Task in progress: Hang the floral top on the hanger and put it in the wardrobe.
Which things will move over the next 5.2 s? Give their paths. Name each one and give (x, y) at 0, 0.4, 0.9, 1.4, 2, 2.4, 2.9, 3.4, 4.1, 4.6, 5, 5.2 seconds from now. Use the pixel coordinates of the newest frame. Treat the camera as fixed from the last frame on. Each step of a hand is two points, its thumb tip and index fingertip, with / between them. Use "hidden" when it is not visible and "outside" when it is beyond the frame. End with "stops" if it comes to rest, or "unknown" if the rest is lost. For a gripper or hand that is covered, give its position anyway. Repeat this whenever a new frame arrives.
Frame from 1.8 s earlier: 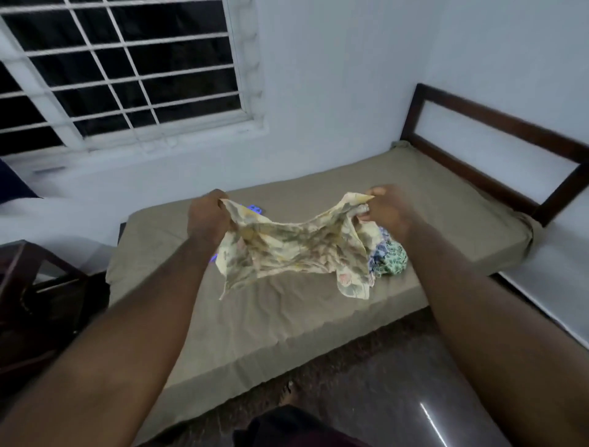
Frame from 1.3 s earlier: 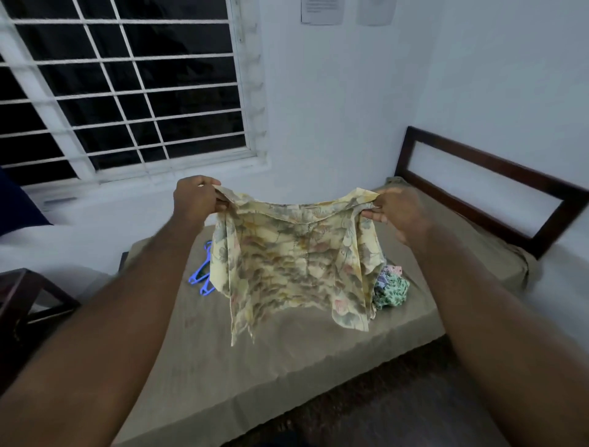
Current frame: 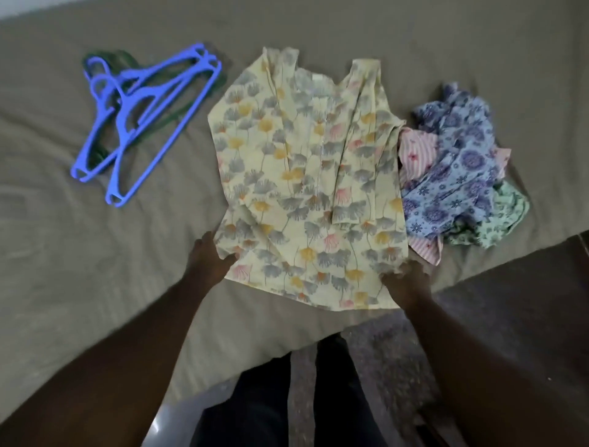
yellow floral top: (311, 194) (312, 156) (296, 186) (298, 187) (298, 187) (298, 187) (298, 187) (298, 187) (298, 187) (301, 195) (303, 191) (299, 183)
blue plastic hanger: (156, 124) (156, 124) (156, 124) (156, 124) (141, 125) (146, 143) (108, 202) (320, 264) (340, 338) (333, 387) (331, 394) (328, 389)
left hand: (236, 257)/(212, 240) (211, 161)/(210, 171) (180, 257)/(173, 267) (253, 260)/(244, 221) (156, 184)/(146, 165) (166, 204)/(161, 198) (169, 249)/(164, 252) (310, 338)/(306, 335) (260, 264)/(265, 259) (274, 302)/(274, 297) (282, 278)/(281, 281) (255, 215)/(257, 214)
right hand: (381, 278)/(404, 267) (428, 178)/(424, 180) (371, 272)/(382, 277) (274, 257)/(286, 211) (271, 257)/(282, 209) (272, 257)/(282, 209) (274, 261)/(287, 218) (332, 275)/(324, 273) (349, 300)/(345, 312) (342, 347)/(345, 368) (342, 360)/(341, 373) (339, 354)/(336, 367)

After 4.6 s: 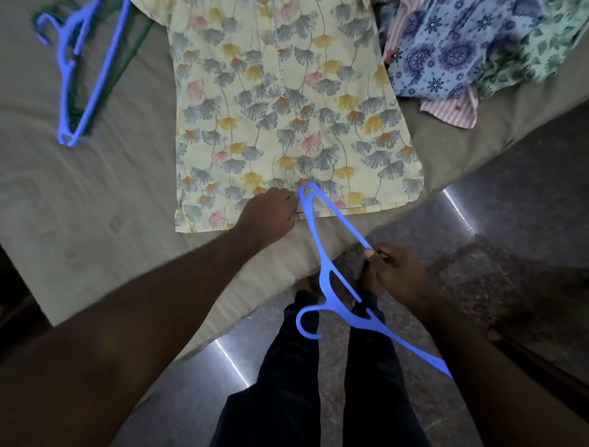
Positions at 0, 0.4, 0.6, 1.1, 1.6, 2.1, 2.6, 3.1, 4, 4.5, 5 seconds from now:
yellow floral top: (287, 97) (288, 90) (284, 88) (283, 88) (281, 89) (276, 86) (286, 94) (290, 93) (285, 90) (282, 88) (279, 86)
blue plastic hanger: (359, 286) (359, 293) (354, 288) (342, 273) (313, 266) (314, 258) (284, 219) (291, 241) (260, 189) (241, 169) (235, 172)
left hand: (284, 220)/(282, 215) (284, 190)/(284, 195) (235, 126)/(238, 126) (227, 161)/(217, 145) (307, 148)/(302, 156) (362, 105)/(358, 78) (207, 207)/(171, 180) (190, 228)/(171, 202) (178, 175)/(175, 171) (165, 179)/(170, 168) (140, 185)/(148, 170)
right hand: (368, 249)/(376, 270) (370, 263)/(373, 279) (365, 257)/(366, 273) (358, 238)/(353, 255) (347, 239)/(339, 256) (345, 235)/(333, 248) (333, 216)/(320, 220) (349, 217)/(335, 225) (325, 199)/(318, 196) (307, 191)/(301, 196) (303, 180)/(299, 181)

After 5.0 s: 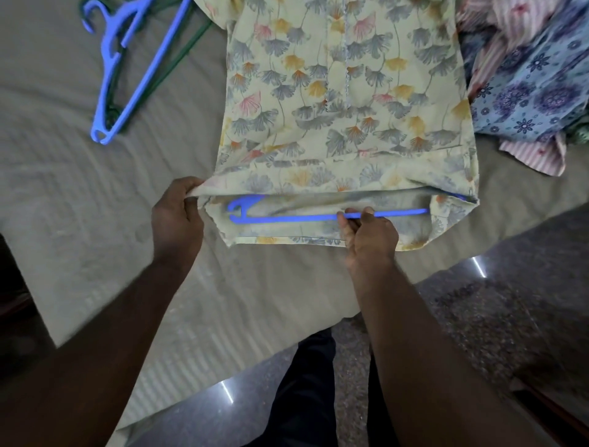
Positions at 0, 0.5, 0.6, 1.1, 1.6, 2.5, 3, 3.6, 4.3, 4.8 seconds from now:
yellow floral top: (345, 106) (342, 107) (342, 109) (335, 111) (340, 111) (354, 123) (339, 130) (340, 121) (336, 118) (338, 123)
blue plastic hanger: (331, 210) (346, 218) (346, 218) (346, 218) (346, 218) (346, 218) hidden hidden hidden hidden
left hand: (186, 200)/(196, 183) (222, 223)/(214, 203) (223, 220)/(214, 201) (212, 218)/(207, 216) (228, 216)/(215, 212) (235, 228)/(238, 221) (202, 229)/(208, 228) (219, 223)/(220, 224) (232, 236)/(218, 234) (226, 238)/(216, 238)
right hand: (362, 211)/(355, 211) (439, 191)/(456, 182) (440, 179)/(471, 165) (466, 237)/(464, 231) (440, 226)/(464, 192) (494, 221)/(485, 205) (506, 240)/(492, 235) (459, 209)/(458, 215) (468, 216)/(479, 227) (462, 230)/(468, 231)

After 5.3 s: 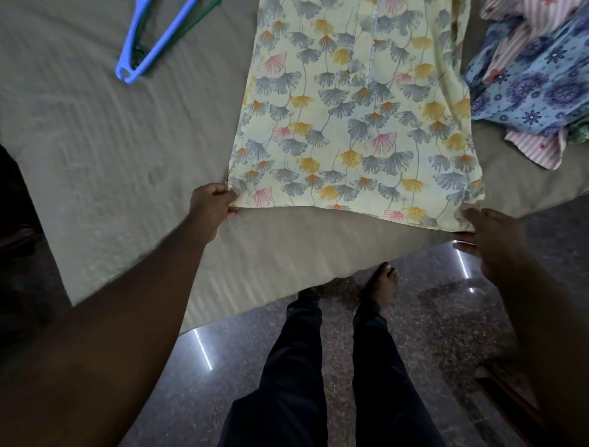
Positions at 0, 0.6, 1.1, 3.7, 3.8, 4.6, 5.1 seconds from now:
yellow floral top: (359, 88) (360, 85) outside outside outside (351, 222) (340, 168)
blue plastic hanger: hidden hidden hidden outside outside (370, 71) (358, 65)
left hand: (238, 191)/(234, 190) (224, 191)/(222, 193) (146, 40)/(157, 21) (110, 115)/(99, 113) (134, 173)/(135, 177) (152, 236)/(149, 243) (272, 166)/(266, 168)
right hand: (462, 206)/(458, 212) (469, 214)/(481, 209) outside unknown

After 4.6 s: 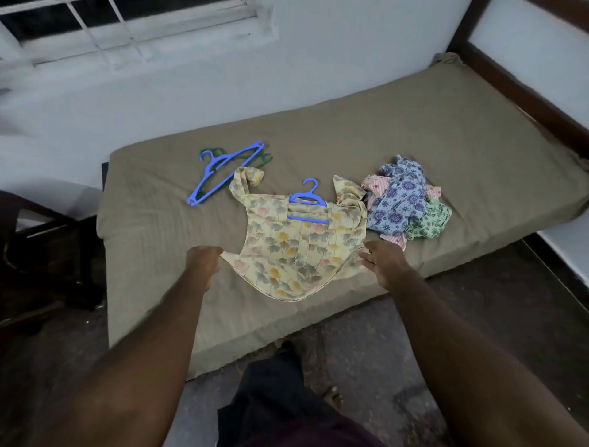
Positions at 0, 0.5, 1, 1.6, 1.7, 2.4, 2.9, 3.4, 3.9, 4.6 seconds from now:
yellow floral top: (296, 247) (296, 239) (301, 238) (302, 245) (303, 245) (307, 237) (302, 218) (273, 102) outside outside
blue plastic hanger: (307, 205) (307, 204) (307, 204) (307, 207) (307, 207) (308, 186) (302, 154) (304, 6) outside outside
left hand: (222, 252)/(222, 253) (267, 237)/(264, 239) (282, 215)/(277, 217) (276, 210)/(277, 211) (275, 209)/(276, 209) (281, 213)/(282, 216) (263, 166)/(259, 159) (253, 20)/(245, 25) outside outside
right hand: (366, 247)/(362, 243) (335, 227)/(338, 231) (324, 211)/(326, 215) (318, 205)/(321, 197) (318, 203)/(317, 196) (317, 178)/(314, 175) (312, 144)/(305, 143) outside outside outside

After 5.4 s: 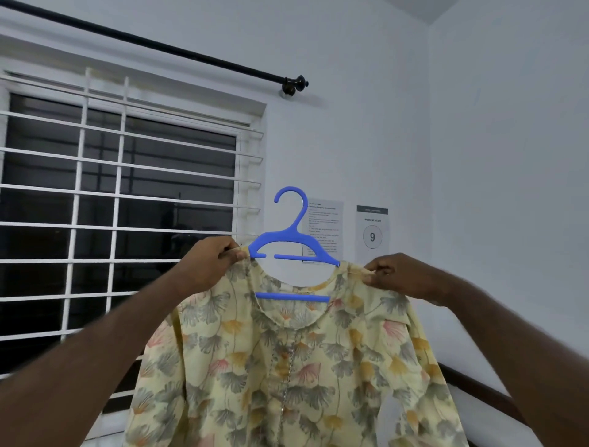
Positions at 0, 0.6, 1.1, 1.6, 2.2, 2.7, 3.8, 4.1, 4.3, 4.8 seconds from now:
yellow floral top: (287, 378) (296, 385) (281, 397) (280, 391) (303, 372) (302, 359) outside outside outside outside
blue plastic hanger: (293, 261) (295, 267) (294, 277) (288, 275) (298, 262) (294, 245) (275, 406) outside outside hidden
left hand: (243, 249)/(236, 259) (244, 257)/(239, 268) (245, 263)/(238, 274) (246, 266)/(239, 277) (257, 260)/(250, 270) (236, 256)/(233, 258) (203, 417)/(199, 419) outside outside unknown
right hand: (362, 278)/(361, 277) (377, 279)/(378, 282) (348, 286)/(345, 292) (327, 273)/(327, 266) (347, 260)/(342, 261) (352, 248)/(360, 253) (331, 424)/(339, 417) outside outside unknown

